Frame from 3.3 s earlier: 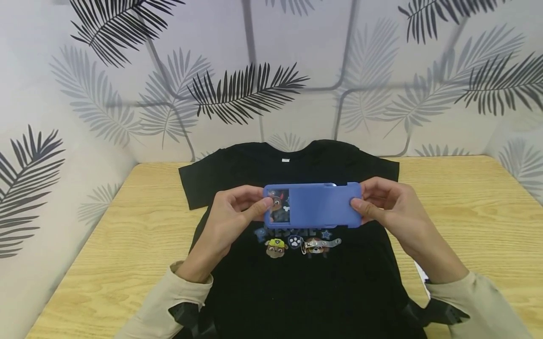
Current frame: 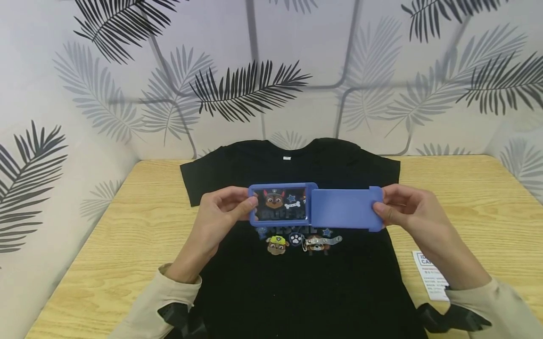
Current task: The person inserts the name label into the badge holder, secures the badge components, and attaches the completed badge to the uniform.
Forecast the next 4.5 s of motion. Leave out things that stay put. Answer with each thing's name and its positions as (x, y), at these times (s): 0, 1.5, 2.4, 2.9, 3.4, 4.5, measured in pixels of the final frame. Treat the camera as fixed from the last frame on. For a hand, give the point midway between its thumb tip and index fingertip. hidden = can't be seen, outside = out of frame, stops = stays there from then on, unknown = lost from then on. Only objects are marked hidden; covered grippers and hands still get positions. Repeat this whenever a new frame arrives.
solid blue badge back cover: (347, 208) (336, 268) stops
right hand: (364, 201) (350, 253) (370, 246) (409, 242) (412, 247) (426, 238)

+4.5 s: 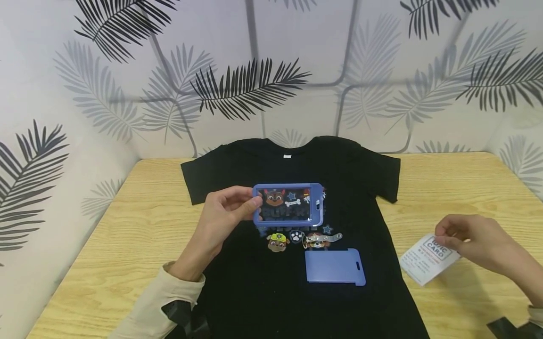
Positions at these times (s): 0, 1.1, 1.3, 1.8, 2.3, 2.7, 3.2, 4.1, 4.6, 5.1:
blue badge holder frame with clear window: (288, 204) (291, 203) (291, 202) (290, 203) (292, 205) (297, 203) (300, 203) (307, 201) (312, 201) (314, 202)
white ID card label: (429, 259) (405, 207) (393, 201) (376, 195) (378, 199) (367, 191) (350, 189) (336, 191) (320, 193) (311, 192)
left hand: (263, 197) (265, 195) (265, 195) (265, 196) (267, 198) (272, 196) (274, 195) (280, 195) stops
right hand: (426, 234) (417, 203) (408, 199) (393, 194) (392, 195) (380, 193) (367, 193) (354, 192) (342, 192) (334, 195)

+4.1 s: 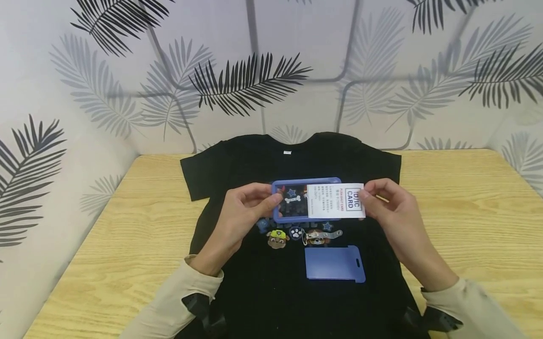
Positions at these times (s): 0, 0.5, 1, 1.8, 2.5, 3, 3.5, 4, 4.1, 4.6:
blue badge holder frame with clear window: (306, 200) (311, 200) (314, 200) (300, 200) (286, 197) stops
solid blue badge back cover: (335, 264) (335, 264) (335, 264) (335, 264) (335, 264) (333, 264) (334, 263) (338, 256) (339, 254) (346, 240)
white ID card label: (336, 201) (319, 202) (310, 202) (296, 200) (282, 198) stops
left hand: (280, 193) (283, 193) (284, 194) (273, 192) (260, 192) stops
right hand: (354, 191) (342, 191) (334, 194) (337, 208) (347, 255) (347, 257) (350, 247) (353, 239) (354, 236) (362, 223)

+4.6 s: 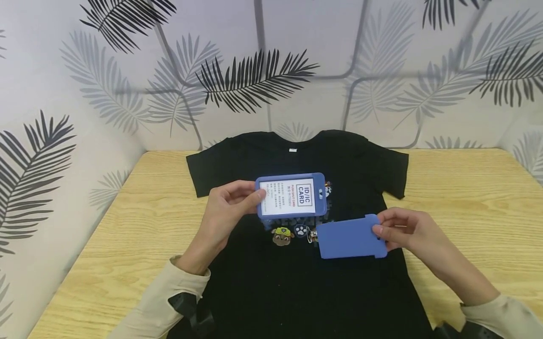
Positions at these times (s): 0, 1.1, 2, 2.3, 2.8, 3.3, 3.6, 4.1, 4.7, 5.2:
blue badge holder frame with clear window: (291, 195) (291, 194) (297, 203) (300, 205) stops
solid blue badge back cover: (351, 238) (350, 231) (349, 213) (348, 211) (353, 209) (355, 211) (354, 209) (355, 207) (358, 210) (356, 211)
white ID card label: (288, 196) (288, 195) (294, 203) (294, 206) stops
right hand: (368, 222) (369, 217) (371, 204) (370, 201) (375, 200) stops

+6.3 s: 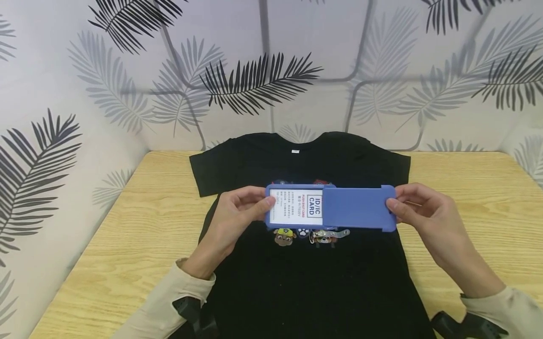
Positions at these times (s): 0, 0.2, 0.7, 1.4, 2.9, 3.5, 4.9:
blue badge holder frame with clear window: (300, 206) (300, 207) (303, 209) (301, 208) (302, 209) (304, 210) (313, 215)
solid blue badge back cover: (360, 208) (360, 208) (355, 210) (358, 210) (355, 211) (351, 212) (340, 216)
left hand: (274, 197) (274, 198) (276, 199) (274, 199) (275, 200) (277, 201) (283, 205)
right hand: (381, 198) (380, 198) (376, 200) (379, 200) (377, 203) (373, 202) (363, 204)

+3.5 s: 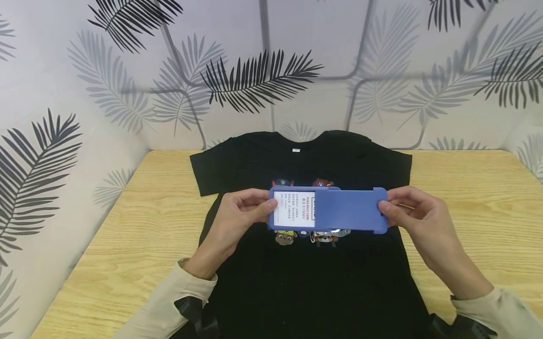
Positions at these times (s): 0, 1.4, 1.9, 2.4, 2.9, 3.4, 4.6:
blue badge holder frame with clear window: (304, 208) (313, 213) (316, 215) stops
solid blue badge back cover: (351, 210) (340, 214) (338, 216) (336, 216) (334, 217) stops
left hand: (277, 199) (283, 203) stops
right hand: (373, 200) (363, 203) (360, 204) (359, 205) (357, 206) stops

